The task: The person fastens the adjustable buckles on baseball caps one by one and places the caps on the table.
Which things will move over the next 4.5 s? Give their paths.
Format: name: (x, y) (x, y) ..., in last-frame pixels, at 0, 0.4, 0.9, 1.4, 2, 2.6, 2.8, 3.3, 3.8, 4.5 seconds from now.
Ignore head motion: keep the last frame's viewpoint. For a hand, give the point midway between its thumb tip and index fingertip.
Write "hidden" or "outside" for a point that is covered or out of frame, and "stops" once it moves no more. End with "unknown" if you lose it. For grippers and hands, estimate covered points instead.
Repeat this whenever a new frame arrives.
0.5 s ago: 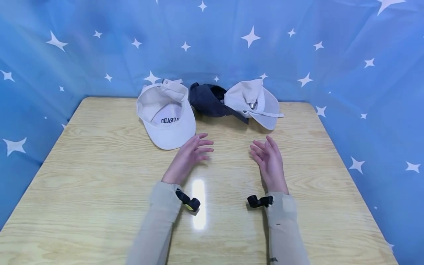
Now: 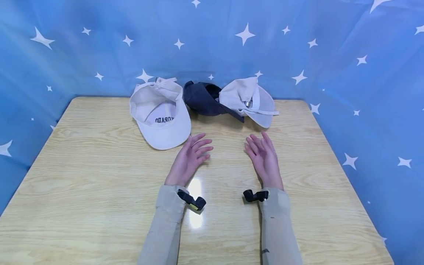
white baseball cap with metal buckle: (247, 101) (247, 101) (247, 101) (249, 100) (254, 100) (243, 113) (240, 117) (219, 134) (217, 132) (222, 129)
right hand: (269, 136) (267, 128) (266, 120) (268, 121) (272, 126) (268, 137) (267, 137) (250, 140) (248, 139) (268, 132)

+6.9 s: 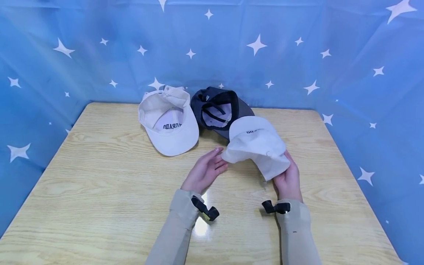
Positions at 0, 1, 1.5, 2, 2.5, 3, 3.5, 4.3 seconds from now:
white baseball cap with metal buckle: (256, 144) (255, 144) (250, 145) (247, 149) (247, 151) (244, 145) (246, 144) (248, 143)
left hand: (226, 150) (219, 142) (232, 151) (243, 168) (250, 175) (246, 163) (249, 168) (247, 165)
right hand: (289, 148) (294, 146) (270, 159) (266, 162) (263, 165) (257, 175) (260, 168) (253, 172)

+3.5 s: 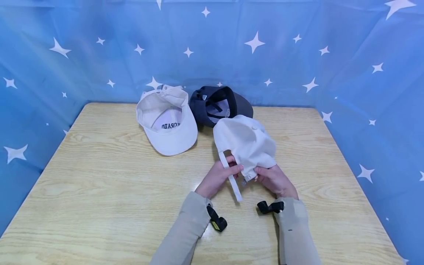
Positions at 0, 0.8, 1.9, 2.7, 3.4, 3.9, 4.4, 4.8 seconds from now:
white baseball cap with metal buckle: (244, 143) (247, 142) (256, 140) (253, 139) (251, 138) (249, 138) stops
left hand: (248, 167) (246, 164) (254, 182) (252, 178) (243, 159) stops
right hand: (259, 166) (252, 171) (270, 163) (266, 163) (262, 158) (259, 158) (257, 157) (255, 158)

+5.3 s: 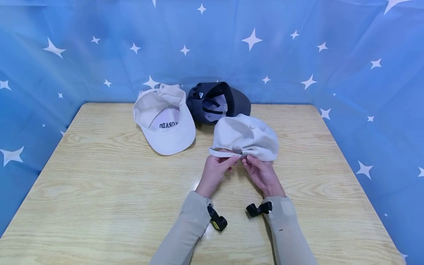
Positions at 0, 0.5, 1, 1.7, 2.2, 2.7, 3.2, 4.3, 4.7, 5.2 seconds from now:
left hand: (243, 157) (243, 157) (243, 156) (242, 157) (244, 158) (243, 156) (239, 155) stops

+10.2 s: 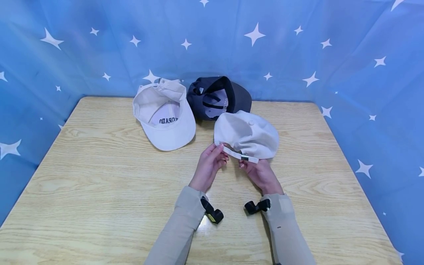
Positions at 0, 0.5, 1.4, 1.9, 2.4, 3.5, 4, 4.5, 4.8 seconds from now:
left hand: (230, 147) (234, 152) (238, 155) stops

